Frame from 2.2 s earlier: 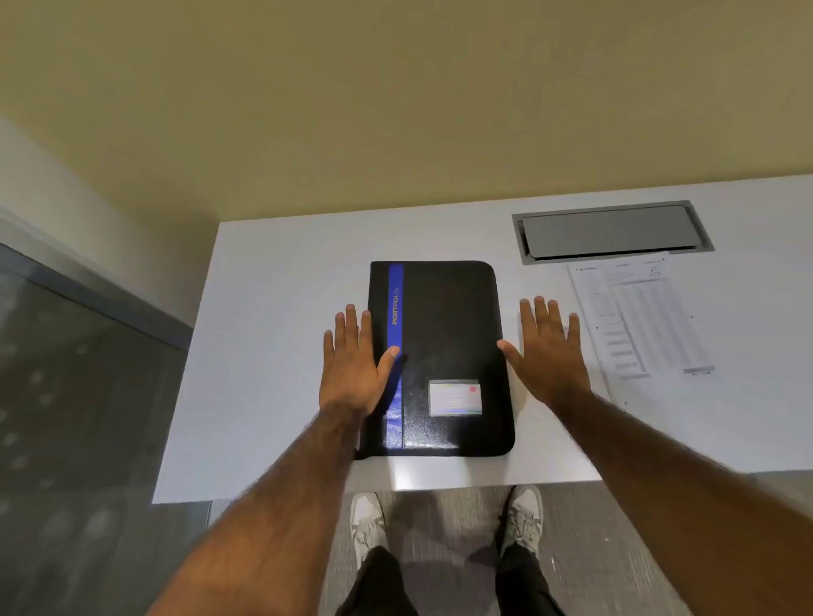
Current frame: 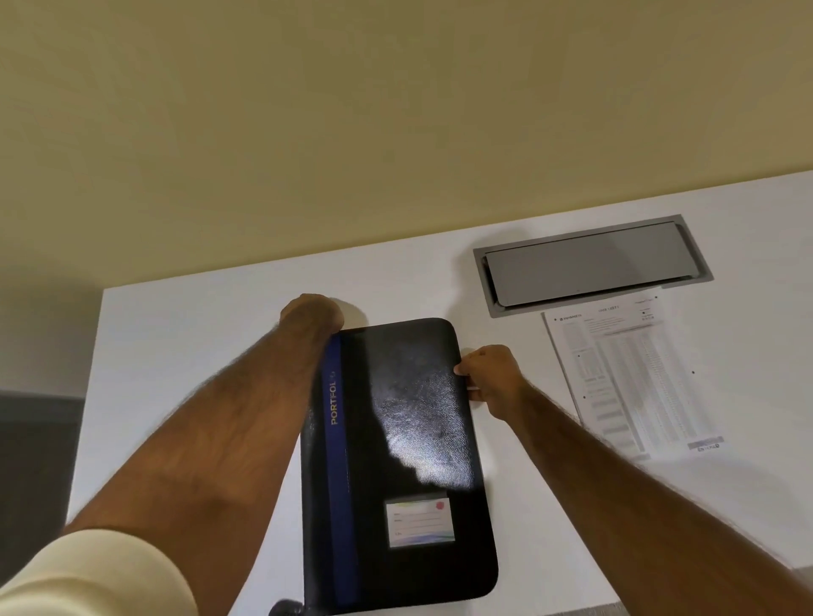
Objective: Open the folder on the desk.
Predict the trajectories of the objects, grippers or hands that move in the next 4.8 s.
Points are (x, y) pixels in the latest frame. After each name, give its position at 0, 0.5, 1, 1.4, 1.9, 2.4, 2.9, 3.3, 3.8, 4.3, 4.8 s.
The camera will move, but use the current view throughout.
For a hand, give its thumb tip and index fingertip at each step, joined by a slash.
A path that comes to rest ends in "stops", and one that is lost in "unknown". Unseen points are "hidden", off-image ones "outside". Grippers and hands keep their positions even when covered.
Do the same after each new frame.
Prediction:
right hand: (458, 373)/(458, 368) (460, 379)/(461, 379) (462, 378)/(463, 382) (460, 378)/(462, 379) (459, 383)/(463, 383) (460, 380)/(459, 380) (464, 338)/(452, 321) (469, 336)/(459, 340) (483, 409)/(472, 411) (477, 402)/(475, 395) (474, 424)/(477, 407)

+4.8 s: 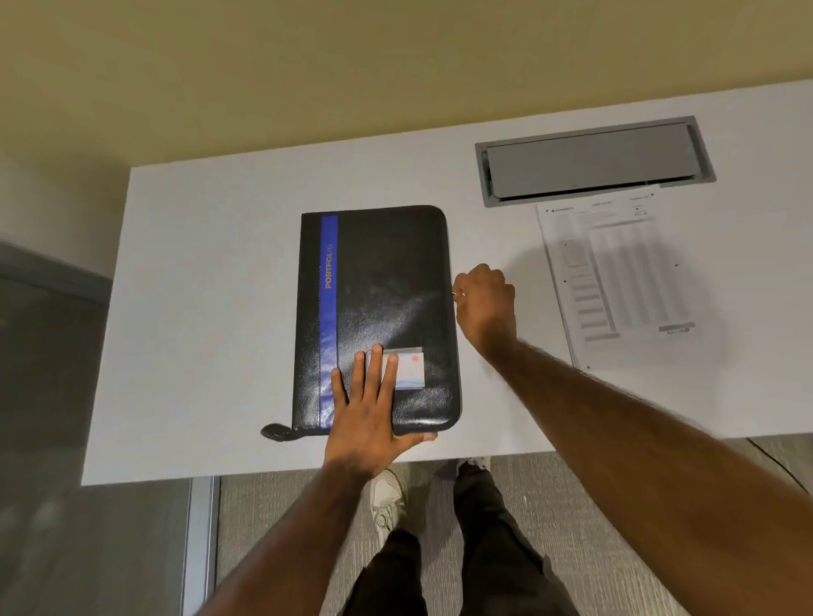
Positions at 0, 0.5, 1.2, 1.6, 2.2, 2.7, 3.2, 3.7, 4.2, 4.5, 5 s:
black zip portfolio folder with blue stripe: (376, 315) (377, 312) (375, 311) (373, 311) (372, 309) (376, 307) (381, 309) (362, 330) (283, 360) (287, 339) (290, 330)
left hand: (433, 431)/(389, 357) (430, 431)/(388, 357) (436, 439)/(389, 360) (438, 454)/(397, 442) (435, 436)/(426, 447) (344, 448)/(332, 447) (277, 464)/(264, 458) (289, 418)/(292, 398) (159, 385)/(224, 388) (108, 377)/(135, 378) (100, 395)/(69, 365)
right hand: (456, 297)/(461, 284) (462, 389)/(465, 387) (440, 450)/(439, 436) (456, 376)/(456, 389) (446, 375)/(451, 380) (450, 373)/(457, 373) (451, 382)/(454, 376) (393, 382)/(386, 389) (127, 500)/(128, 430) (215, 445)/(244, 393) (393, 386)/(403, 342)

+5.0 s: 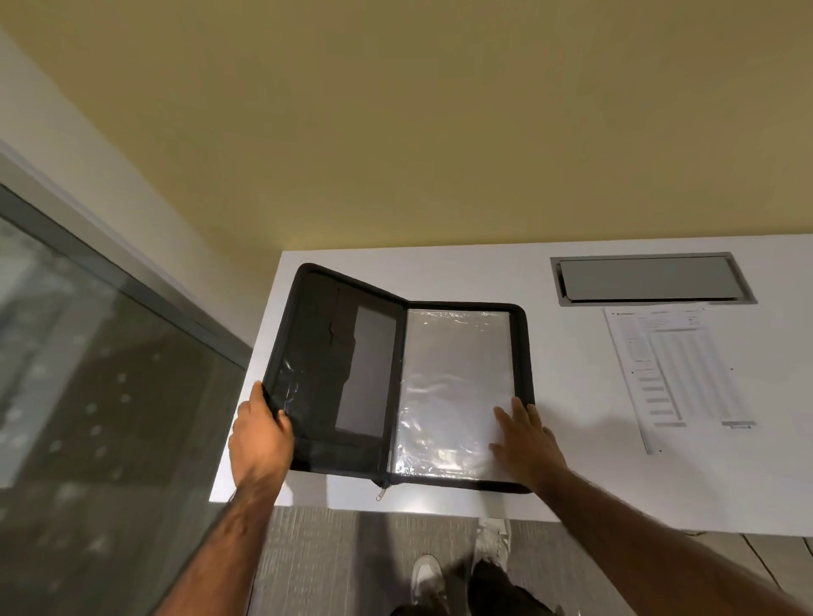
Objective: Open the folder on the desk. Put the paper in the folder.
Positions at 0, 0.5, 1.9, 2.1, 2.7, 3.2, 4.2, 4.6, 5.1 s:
stack of printed white paper forms: (678, 375) (678, 375) (678, 375) (678, 375) (682, 375) (676, 377) (683, 385) (710, 360) (736, 308)
left hand: (280, 415)/(262, 389) (282, 438)/(266, 411) (418, 391)/(403, 355) (474, 377)/(459, 336) (659, 418)/(639, 350) (653, 420)/(641, 355) (653, 434)/(638, 366) (710, 364)/(674, 338) (720, 313)/(723, 294)
right hand: (491, 442)/(498, 407) (514, 441)/(506, 400) (520, 447)/(542, 393) (575, 426)/(596, 378) (710, 346)/(718, 308) (700, 349)/(703, 308) (720, 335)/(718, 324) (775, 355)/(753, 337) (804, 323)/(796, 298)

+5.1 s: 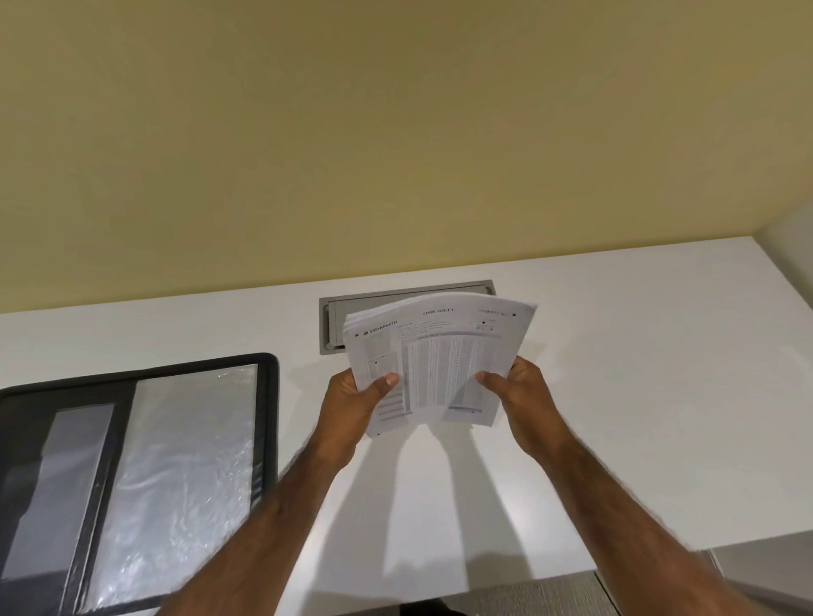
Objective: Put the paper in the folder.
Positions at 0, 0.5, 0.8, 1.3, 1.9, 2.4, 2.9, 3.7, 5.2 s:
black zip portfolio folder with blue stripe: (108, 489) (108, 489) (108, 489) (108, 489) (108, 489) (108, 489) (110, 492) (127, 488) (112, 485)
stack of printed white paper forms: (434, 362) (431, 376) (436, 384) (437, 388) (441, 390) (329, 369) (228, 324) (199, 274) (134, 309)
left hand: (393, 379)/(395, 358) (390, 388)/(389, 363) (395, 387)/(397, 369) (397, 390)/(396, 370) (403, 391)/(399, 371) (278, 363)/(274, 348) (137, 385)/(148, 384) (157, 396)/(168, 393) (166, 379)/(176, 372)
right hand: (478, 378)/(473, 352) (473, 385)/(471, 359) (480, 396)/(469, 366) (483, 397)/(471, 370) (482, 404)/(471, 376) (384, 402)/(374, 384) (278, 348)/(271, 344) (251, 296)/(251, 296) (196, 309)/(196, 311)

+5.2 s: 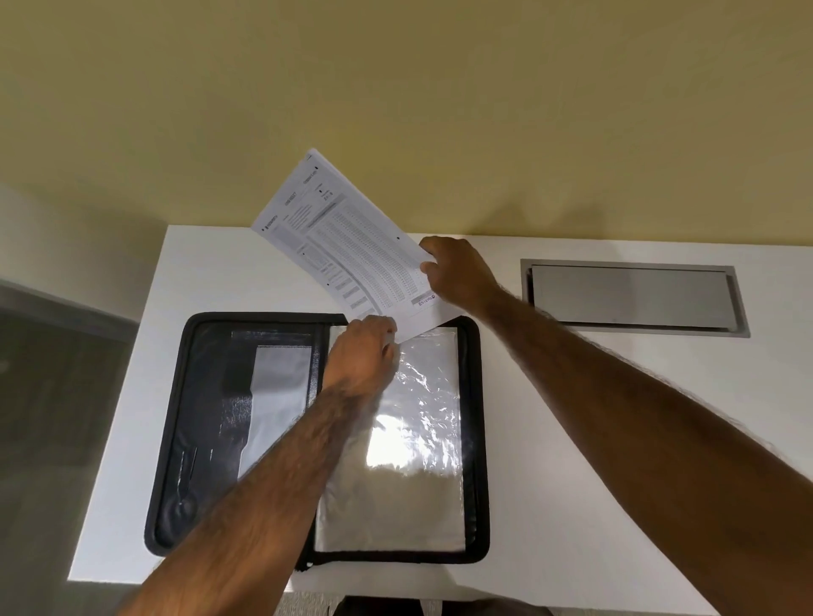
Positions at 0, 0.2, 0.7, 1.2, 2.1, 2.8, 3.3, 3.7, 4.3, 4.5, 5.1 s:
stack of printed white paper forms: (358, 254) (357, 256) (360, 260) (367, 264) (388, 304) (391, 337) (387, 342) (393, 377) (394, 400) (396, 419) (397, 432)
left hand: (388, 339)/(391, 331) (386, 341)/(388, 343) (431, 342)/(430, 352) (436, 341)/(438, 338) (438, 317)/(439, 323) (440, 316)/(442, 324) (441, 313)/(439, 318) (437, 316)/(443, 326) (425, 325)/(435, 294) (427, 345)/(438, 318) (414, 358)/(416, 335)
right hand: (428, 266)/(425, 266) (424, 271)/(419, 271) (420, 281)/(421, 281) (420, 282)/(413, 276) (439, 319)/(440, 315) (441, 313)/(442, 317) (450, 291)/(433, 263) (442, 322)/(440, 328) (453, 329)/(446, 334) (455, 329)/(448, 326) (449, 335)/(437, 334)

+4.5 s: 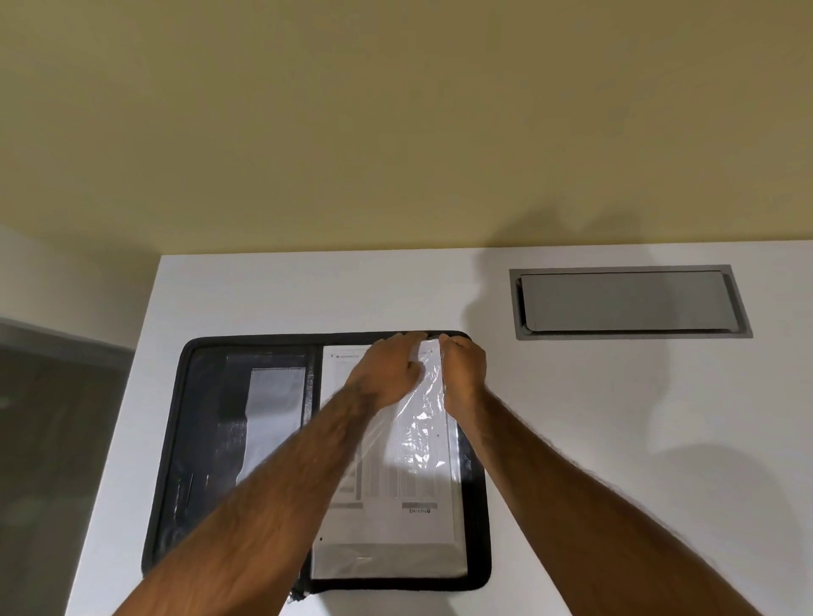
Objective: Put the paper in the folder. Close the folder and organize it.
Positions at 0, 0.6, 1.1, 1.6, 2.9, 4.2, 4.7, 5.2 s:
black zip portfolio folder with blue stripe: (314, 455) (313, 455) (311, 460) (312, 456) (305, 477) (193, 605) (314, 534) (399, 472)
stack of printed white paper forms: (387, 439) (385, 456) (384, 466) (384, 479) (384, 479) (384, 479) (384, 479) hidden
left hand: (415, 363)/(426, 335) (402, 377)/(404, 353) (398, 376)/(399, 334) (360, 457)/(332, 416) (188, 574)/(149, 553) outside/(145, 547) (269, 573)/(320, 518) (365, 550)/(332, 497)
right hand: (443, 344)/(436, 342) (437, 351)/(425, 351) (441, 342)/(427, 345) (375, 403)/(381, 368) (429, 559)/(448, 499) outside/(106, 557) (257, 568)/(294, 504) (472, 519)/(466, 509)

